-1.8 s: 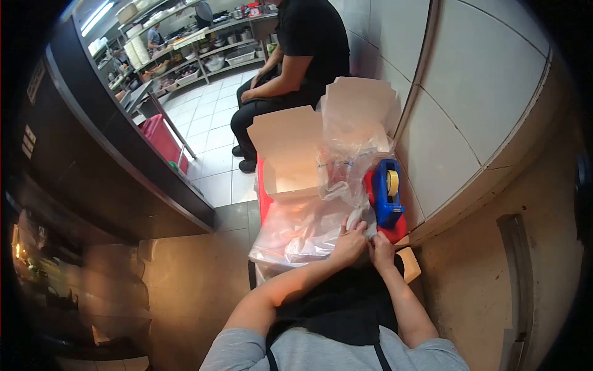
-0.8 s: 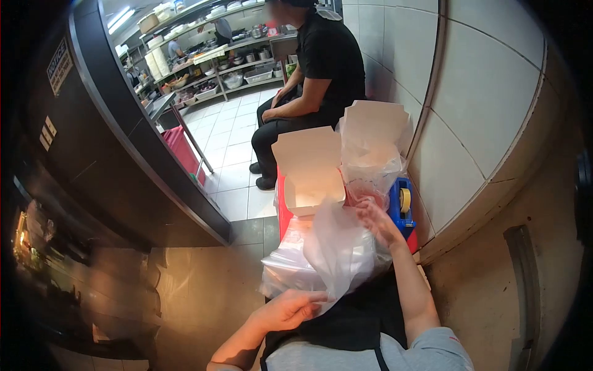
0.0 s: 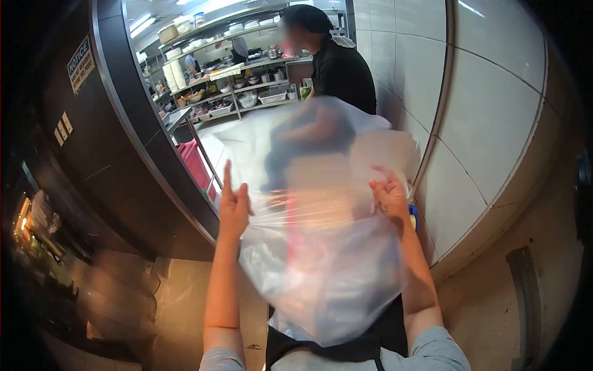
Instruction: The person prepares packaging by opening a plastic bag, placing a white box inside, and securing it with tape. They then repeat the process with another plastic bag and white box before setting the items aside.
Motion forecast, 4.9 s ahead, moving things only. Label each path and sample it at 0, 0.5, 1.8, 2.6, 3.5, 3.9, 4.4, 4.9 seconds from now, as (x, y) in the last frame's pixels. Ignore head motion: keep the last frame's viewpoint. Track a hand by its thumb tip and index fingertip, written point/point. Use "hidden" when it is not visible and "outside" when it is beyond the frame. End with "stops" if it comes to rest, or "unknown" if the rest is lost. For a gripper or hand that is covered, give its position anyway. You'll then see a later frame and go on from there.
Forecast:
translucent plastic sheet: (315, 218) (314, 183) (322, 234) (316, 194) (316, 204) (315, 207) (315, 210) (319, 204)
left hand: (246, 185)/(226, 163) (278, 186)/(272, 178) (284, 185)/(281, 177) (282, 213)/(285, 215) (289, 222)/(292, 225) (278, 232)/(279, 233) (277, 246)/(273, 243) (331, 217)/(329, 199)
right hand: (371, 182)/(371, 167) (351, 188)/(360, 179) (350, 260)/(349, 251) (355, 165)/(350, 167) (317, 215)/(316, 208) (318, 215)/(317, 208) (319, 214)/(318, 207) (335, 215)/(333, 209)

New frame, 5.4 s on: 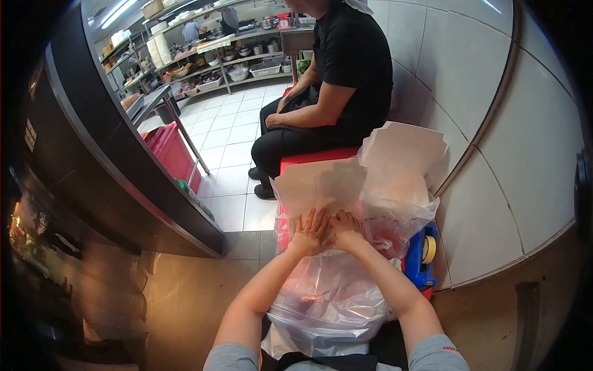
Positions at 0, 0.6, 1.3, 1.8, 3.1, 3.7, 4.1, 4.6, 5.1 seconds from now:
translucent plastic sheet: (322, 218) (323, 223) (322, 223) (325, 212) (318, 222) (327, 282) (415, 284) (393, 228) (393, 170)
white paper takeout box: (322, 202) (324, 206) (322, 208) (327, 193) (324, 195) (393, 309) (446, 316) (470, 259) (460, 191)
right hand: (331, 239)/(332, 224) (331, 243)/(330, 225) (337, 251)/(339, 249) (337, 239)/(337, 237) (331, 260)/(331, 258) (344, 320)/(345, 315) (429, 309)/(437, 300) (437, 252)/(444, 240) (430, 192)/(432, 181)

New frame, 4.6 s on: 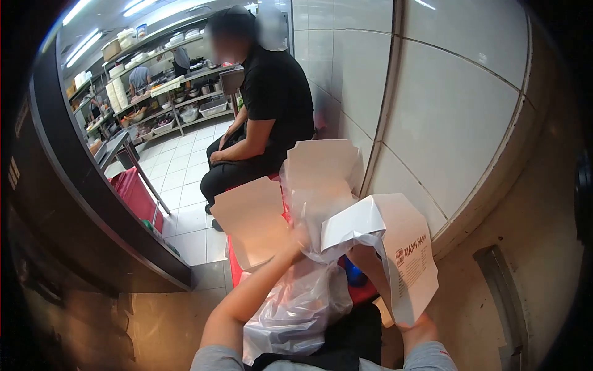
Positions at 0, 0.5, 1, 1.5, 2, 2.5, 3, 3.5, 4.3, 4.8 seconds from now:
translucent plastic sheet: (312, 227) (305, 179) (315, 190) (317, 189) (319, 194) stops
white paper takeout box: (385, 237) (371, 184) (322, 182) stops
small piece of clear tape: hidden hidden hidden hidden hidden hidden (363, 262) (363, 277) (368, 281) (326, 321)
left hand: (311, 241)/(313, 237) (316, 223)/(323, 222) (287, 165)/(290, 153) (308, 210)/(306, 209) (307, 277)/(309, 276) (344, 304)/(343, 298) (296, 344)/(299, 342) (307, 352)/(311, 351) (313, 352)/(318, 348) (313, 315)/(329, 316)
right hand: (347, 237)/(350, 225) (340, 190)/(340, 181) (325, 217)/(322, 211) (313, 209)/(315, 201) (348, 253)/(344, 253) (347, 302)/(351, 302) (366, 264)/(364, 261) (365, 278)/(364, 279) (368, 283)/(371, 283) (338, 333)/(333, 320)

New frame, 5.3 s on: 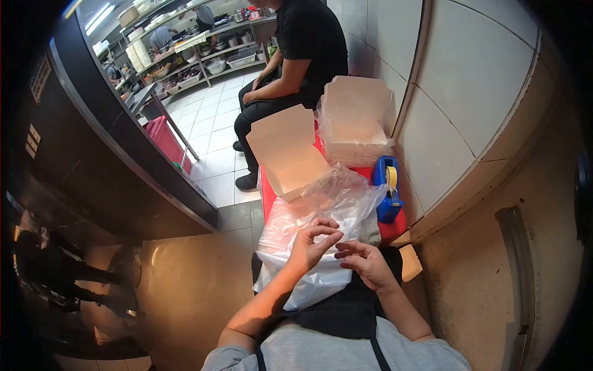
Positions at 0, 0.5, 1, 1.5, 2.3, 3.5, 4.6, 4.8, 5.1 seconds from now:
crumpled clear plastic bag: (345, 194) (345, 194) (345, 194) (345, 194) (345, 194) (345, 194) (346, 190) (365, 195) (393, 156)
small piece of clear tape: (338, 239) (335, 238) (320, 221) (320, 208) (310, 206) (295, 209) hidden hidden hidden
left hand: (338, 236)/(339, 234) (334, 237)/(336, 233) (316, 220)/(337, 221) (292, 213)/(315, 200) (306, 216)/(305, 201) (289, 213)/(291, 208) (324, 264)/(324, 239) (332, 266)/(334, 253) (331, 254)/(329, 252)
right hand: (346, 260)/(338, 247) (339, 255)/(331, 241) (336, 232)/(329, 224) (326, 220)/(323, 211) (315, 213)/(313, 210) (301, 212)/(301, 211) (352, 221)/(351, 212) (368, 202)/(367, 202) (415, 163)/(415, 160)

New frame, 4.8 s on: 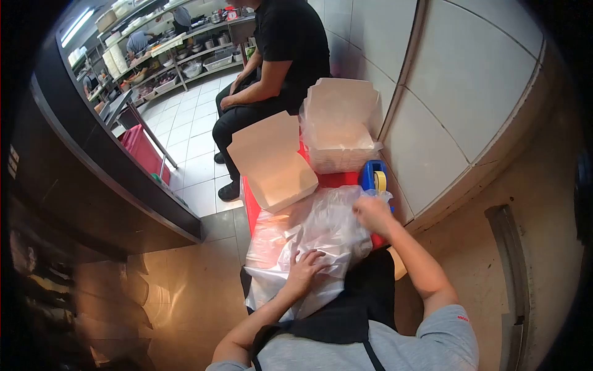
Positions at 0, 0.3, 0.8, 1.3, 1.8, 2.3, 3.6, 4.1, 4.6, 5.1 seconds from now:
translucent plastic sheet: (310, 246) (306, 249) (317, 252) (255, 242) (303, 239) (319, 219) (311, 207) (279, 199) (275, 152) (264, 133)
crumpled clear plastic bag: (357, 206) (383, 162) (399, 162) stops
left hand: (325, 278)/(326, 265) (324, 266)/(322, 265) (312, 250)/(313, 251) (186, 240)/(194, 225) (314, 259)/(316, 248) (295, 241)/(299, 240) (248, 230)/(244, 217) (224, 228)/(223, 214) (241, 208)/(241, 197) (236, 191)/(241, 196)
right hand: (358, 211)/(357, 211) (406, 168)/(405, 165) (348, 245)/(347, 242) (329, 263)/(327, 254) (337, 238)/(330, 223) (348, 221)/(327, 226) (398, 183)/(389, 154) (352, 225)/(344, 185) (341, 165)/(337, 162) (331, 144)/(330, 149)

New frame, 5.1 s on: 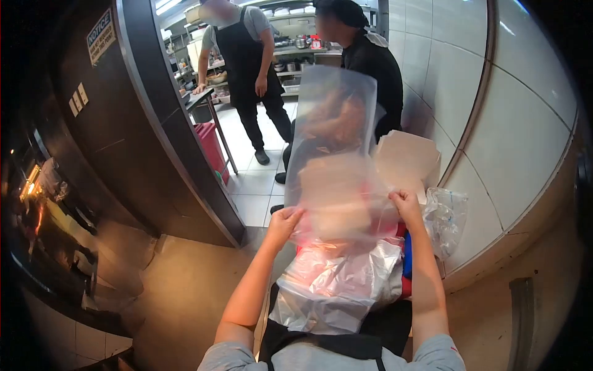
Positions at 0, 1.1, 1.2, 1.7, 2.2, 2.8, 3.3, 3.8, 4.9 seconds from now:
translucent plastic sheet: (338, 167) (350, 269) (352, 261) (354, 233) (345, 211) (331, 184) (332, 192) (329, 196) (333, 202)
left hand: (302, 209)/(304, 215) (305, 243)/(307, 245) (308, 247)/(306, 247) (325, 227)/(301, 180) (318, 196)/(317, 192) (286, 170)/(284, 165) (308, 181)/(299, 168) (351, 218)/(353, 196) (347, 224)/(352, 206)
right hand: (392, 192)/(389, 196) (366, 246)/(366, 244) (379, 220)/(380, 219) (378, 202)/(377, 200) (377, 183)/(376, 186) (373, 158)/(375, 157) (369, 164)/(371, 160) (365, 178)/(377, 161) (337, 237)/(341, 223)

